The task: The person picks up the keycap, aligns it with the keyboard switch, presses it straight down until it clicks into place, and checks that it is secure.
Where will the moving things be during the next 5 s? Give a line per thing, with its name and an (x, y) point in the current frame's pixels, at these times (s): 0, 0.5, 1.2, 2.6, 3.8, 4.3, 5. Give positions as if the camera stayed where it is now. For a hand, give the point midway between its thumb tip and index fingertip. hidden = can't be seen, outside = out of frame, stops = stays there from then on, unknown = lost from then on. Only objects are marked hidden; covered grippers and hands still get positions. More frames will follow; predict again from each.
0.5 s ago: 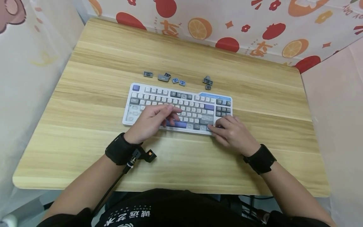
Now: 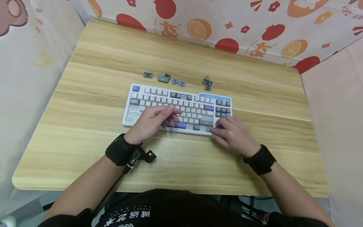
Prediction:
small light blue keycap: (182, 84) (182, 84) (180, 85) (193, 89) (198, 93) (196, 91) (194, 89)
left hand: (167, 110) (166, 113) (164, 120) (165, 122) (167, 122) stops
right hand: (201, 134) (199, 100) (172, 92) (178, 88) (184, 95) (183, 94) (180, 89)

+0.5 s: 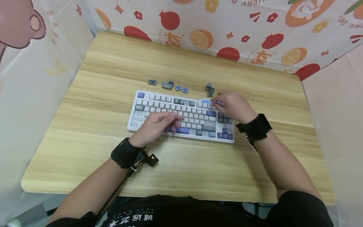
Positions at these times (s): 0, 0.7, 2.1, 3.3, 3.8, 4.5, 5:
small light blue keycap: (185, 90) (183, 91) (196, 95) (200, 98) (199, 96) (196, 94) (199, 92)
left hand: (170, 118) (168, 124) stops
right hand: (201, 106) (175, 98) (181, 94) (187, 100) (186, 99) (184, 94) (186, 91)

